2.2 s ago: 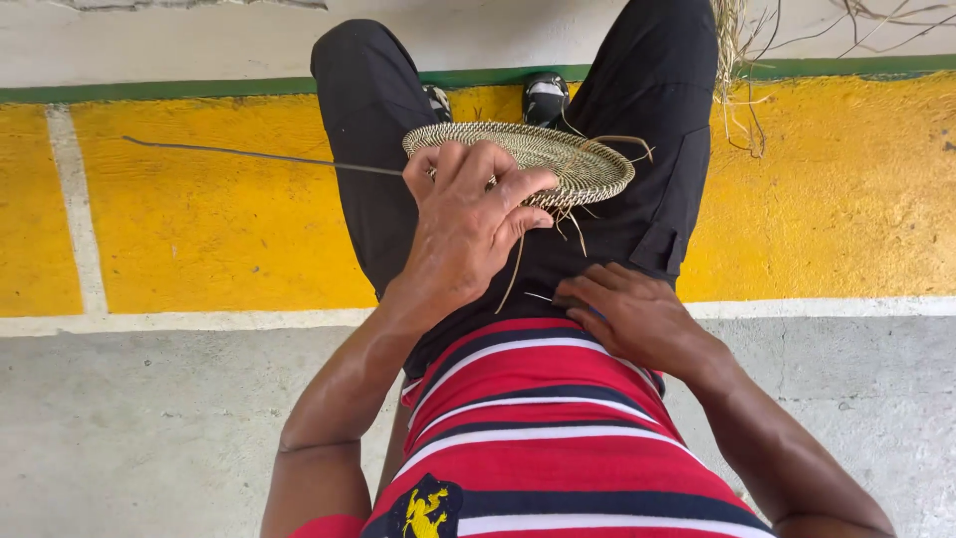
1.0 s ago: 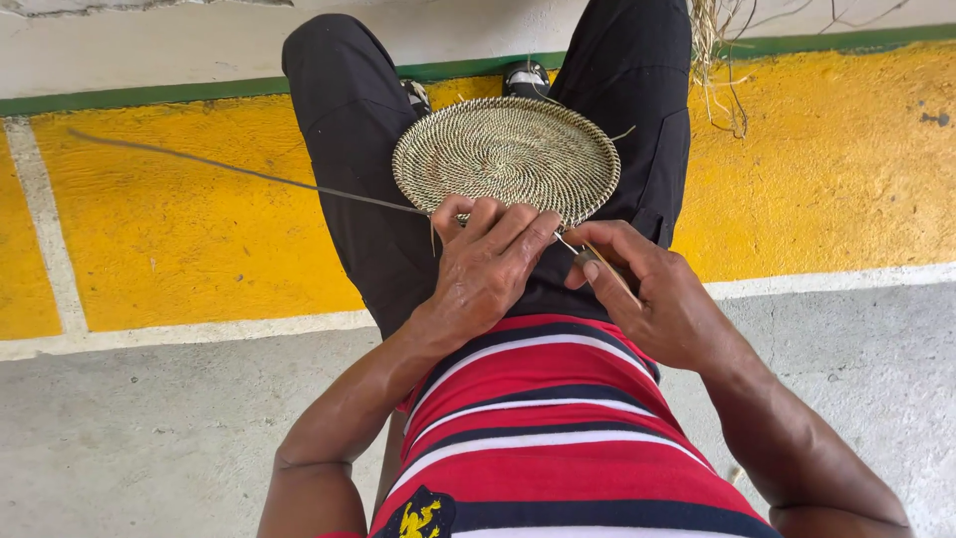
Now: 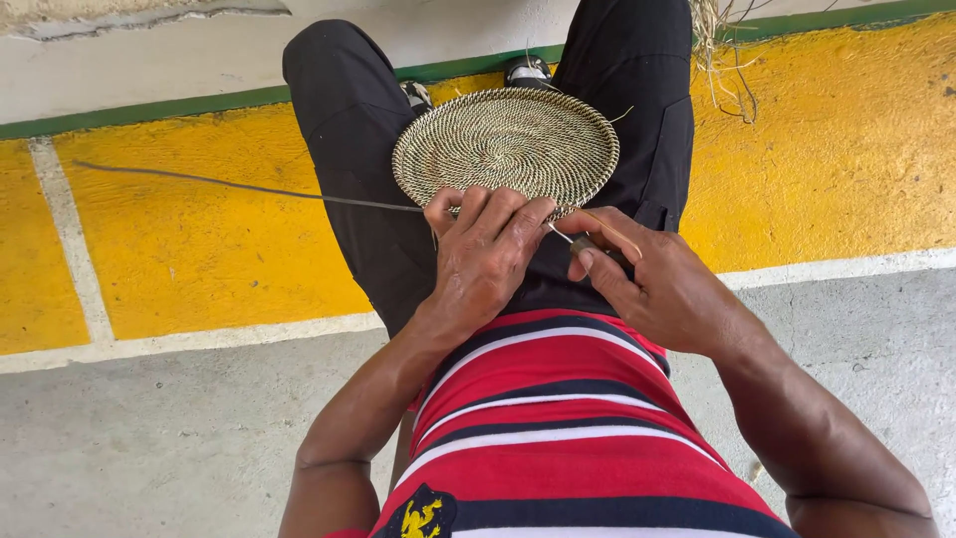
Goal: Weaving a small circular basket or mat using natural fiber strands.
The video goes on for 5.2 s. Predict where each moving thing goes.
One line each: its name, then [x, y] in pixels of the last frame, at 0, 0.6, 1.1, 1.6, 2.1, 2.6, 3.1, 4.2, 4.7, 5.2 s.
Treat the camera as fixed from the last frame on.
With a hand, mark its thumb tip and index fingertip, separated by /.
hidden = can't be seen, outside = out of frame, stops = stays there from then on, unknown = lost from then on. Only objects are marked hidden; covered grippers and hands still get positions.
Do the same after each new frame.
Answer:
round woven fiber basket: [506, 154] [493, 141] [498, 150] [482, 146] [483, 153] [478, 153] [478, 152] [482, 148] [481, 152] [478, 160]
blue-handled awl: [589, 250] [583, 259] [590, 306] stops
left hand: [548, 229]/[552, 203] [530, 207]/[541, 178] [527, 198]/[531, 163] [511, 182]/[518, 167] [495, 170]/[530, 151] [498, 173]/[530, 150] [501, 172]/[530, 149] [497, 181]/[524, 161] [490, 202]/[515, 184] [487, 212]/[512, 184]
right hand: [579, 257]/[562, 224] [584, 267]/[560, 232] [581, 164]/[583, 145] [554, 138]/[557, 171] [556, 215]/[556, 183] [540, 181]/[549, 164] [544, 175]/[554, 159] [529, 179]/[538, 169] [534, 185]/[524, 166] [514, 153]/[503, 144]

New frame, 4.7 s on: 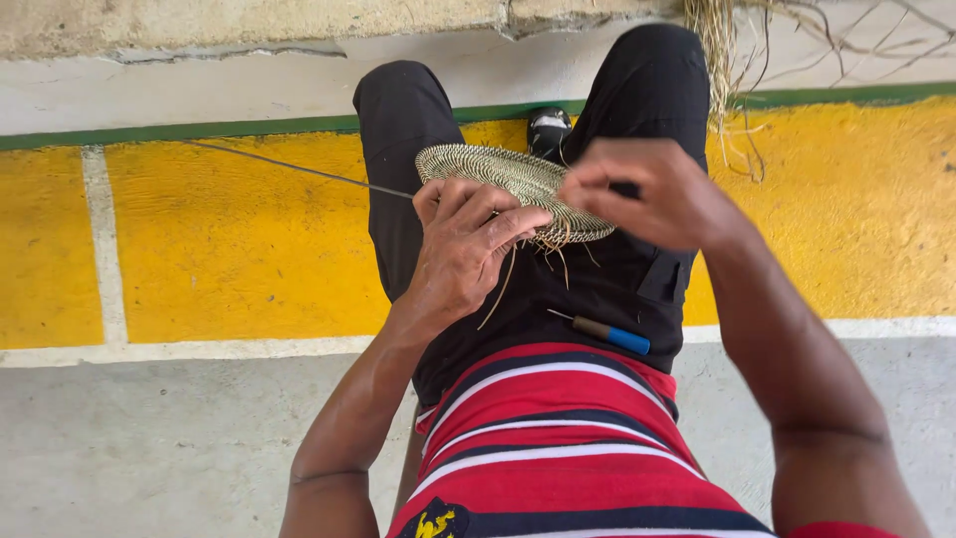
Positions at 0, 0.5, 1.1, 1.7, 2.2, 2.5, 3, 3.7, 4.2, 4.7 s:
left hand: [521, 235]/[546, 220] [517, 243]/[543, 219] [524, 240]/[543, 220] [528, 227]/[547, 202] [541, 225]/[550, 193] [533, 217]/[553, 191] [528, 218]/[550, 192] [526, 234]/[538, 211] stops
right hand: [562, 222]/[554, 205] [542, 194]/[533, 186] [518, 148]/[551, 162] [570, 251]/[566, 241] [569, 212]/[579, 199] [563, 205]/[573, 198] [554, 214]/[560, 202] [552, 207]/[536, 202] [519, 185]/[549, 191] [517, 145]/[548, 150]

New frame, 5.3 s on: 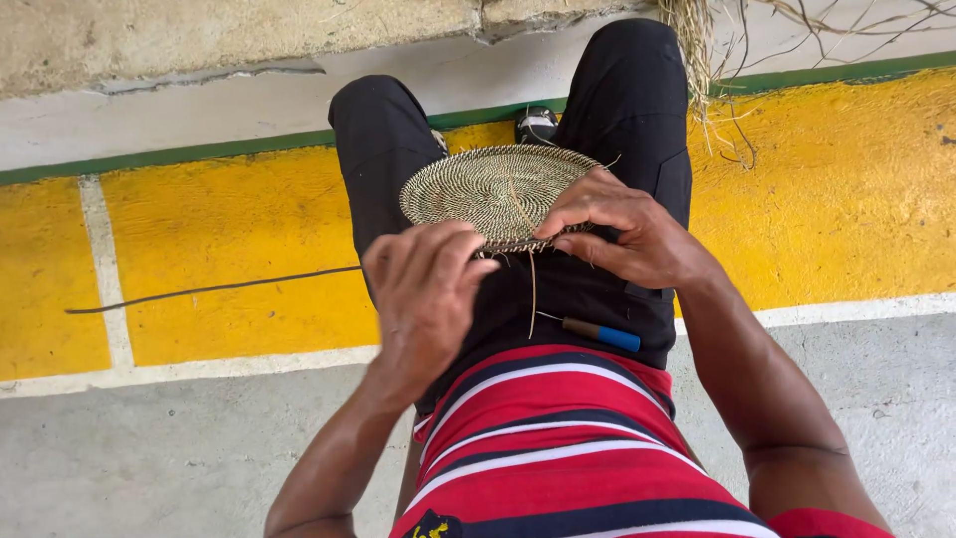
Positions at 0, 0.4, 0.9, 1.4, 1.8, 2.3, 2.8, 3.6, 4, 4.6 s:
left hand: [499, 265]/[482, 233] [461, 232]/[456, 219] [484, 249]/[535, 242] [490, 237]/[510, 227] [519, 233]/[522, 209] [525, 240]/[530, 216] [515, 229]/[543, 199] [516, 227]/[546, 200] [514, 225]/[545, 195] [517, 221]/[541, 190]
right hand: [558, 248]/[543, 232] [560, 247]/[546, 235] [574, 244]/[558, 235] [577, 241]/[545, 232] [553, 183]/[544, 181] [549, 199]/[551, 217] [570, 233]/[564, 213] [564, 216]/[565, 200] [548, 219]/[551, 206] [538, 216]/[547, 205]

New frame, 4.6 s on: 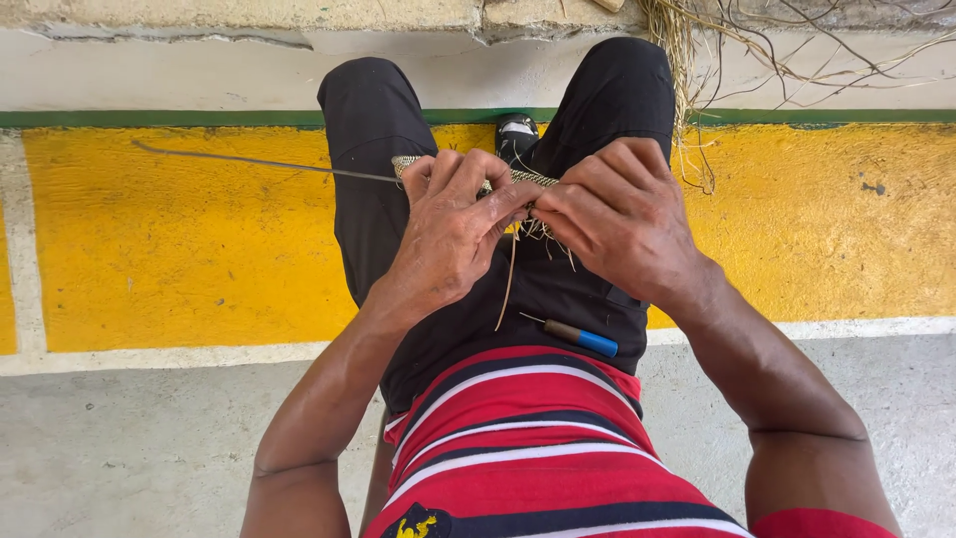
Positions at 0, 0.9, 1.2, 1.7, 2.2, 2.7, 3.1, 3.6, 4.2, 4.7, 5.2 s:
left hand: [513, 218]/[544, 188] [510, 239]/[535, 206] [513, 258]/[510, 226] [514, 244]/[517, 217] [519, 233]/[524, 207] [521, 219]/[537, 198] [523, 222]/[541, 195] [528, 224]/[544, 189] [531, 222]/[540, 188] [530, 222]/[541, 184] [524, 229]/[521, 194]
right hand: [537, 214]/[549, 202] [560, 265]/[541, 223] [527, 237]/[516, 229] [528, 212]/[518, 212] [532, 164]/[547, 190] [552, 244]/[538, 225] [550, 222]/[559, 202] [539, 217]/[548, 197] [537, 212]/[544, 200] [545, 212]/[551, 200] [542, 226]/[549, 217]

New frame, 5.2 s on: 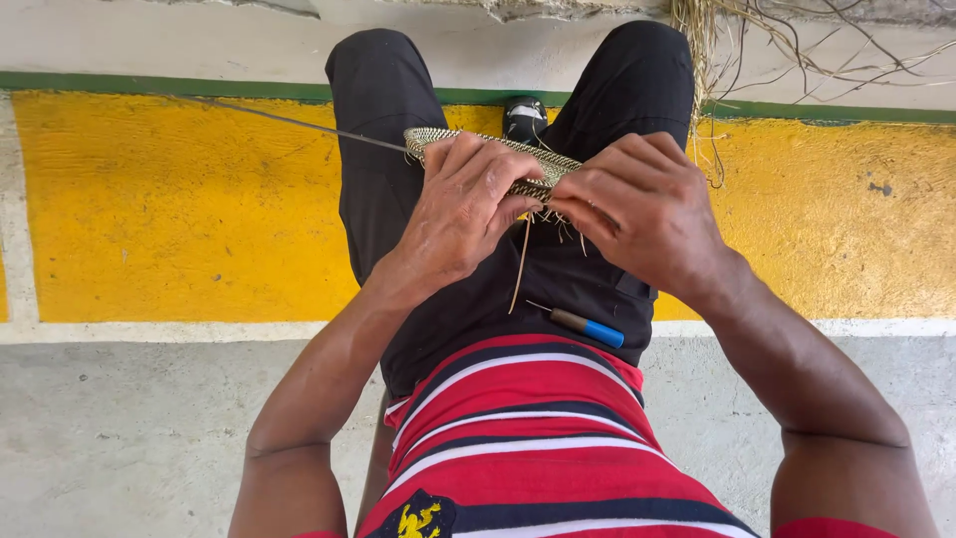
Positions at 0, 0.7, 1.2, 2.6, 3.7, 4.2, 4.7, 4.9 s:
blue-handled awl: [581, 324] [581, 324] [555, 329] [595, 242] [586, 248] [579, 242] [582, 233] [581, 284]
left hand: [539, 210]/[538, 174] [539, 212]/[537, 184] [540, 215]/[543, 188] [549, 221]/[545, 197] [554, 218]/[546, 192] [554, 223]/[545, 197] [552, 216]/[546, 193] [551, 198]/[554, 171]
right hand: [557, 208]/[566, 198] [582, 290]/[584, 270] [562, 340]/[559, 315] [584, 255]/[574, 211] [586, 262]/[569, 208] [579, 256]/[569, 211] [575, 248]/[567, 200] [580, 301]/[564, 254]

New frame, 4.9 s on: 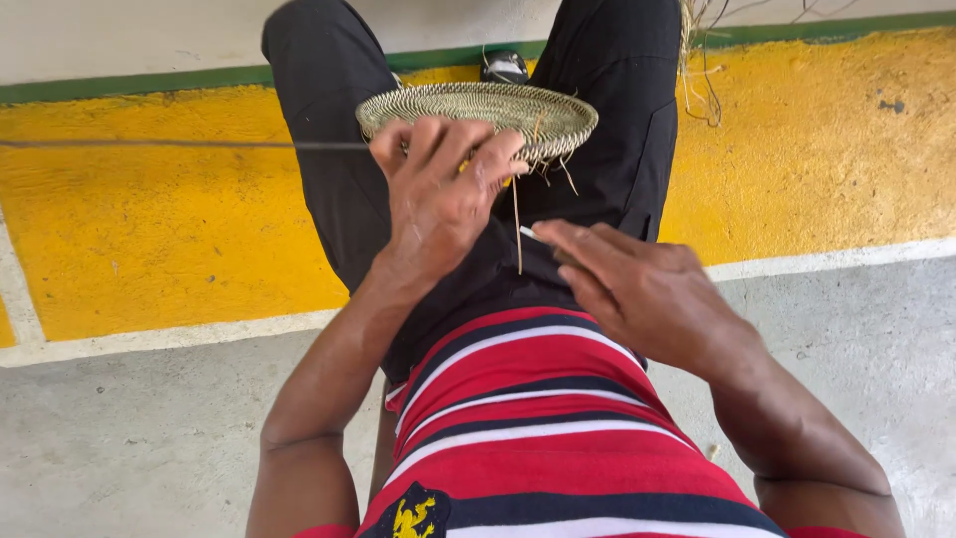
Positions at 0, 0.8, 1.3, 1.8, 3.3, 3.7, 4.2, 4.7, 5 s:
round woven fiber basket: [478, 123] [470, 146] stops
blue-handled awl: [565, 256] [548, 300] stops
left hand: [522, 168]/[519, 138] [500, 189]/[503, 173] [488, 187]/[512, 170] [489, 186]/[517, 164] [494, 180]/[524, 154] [501, 178]/[524, 150] [499, 174]/[505, 157] [506, 152]/[505, 143] [506, 157]/[505, 139]
right hand: [564, 275]/[543, 226] [518, 136]/[523, 160] [533, 214]/[511, 191] [529, 192]/[531, 171] [519, 181]/[524, 176] [522, 188]/[530, 175] [527, 187]/[542, 180] [634, 105]/[643, 97] [544, 169]/[545, 149]

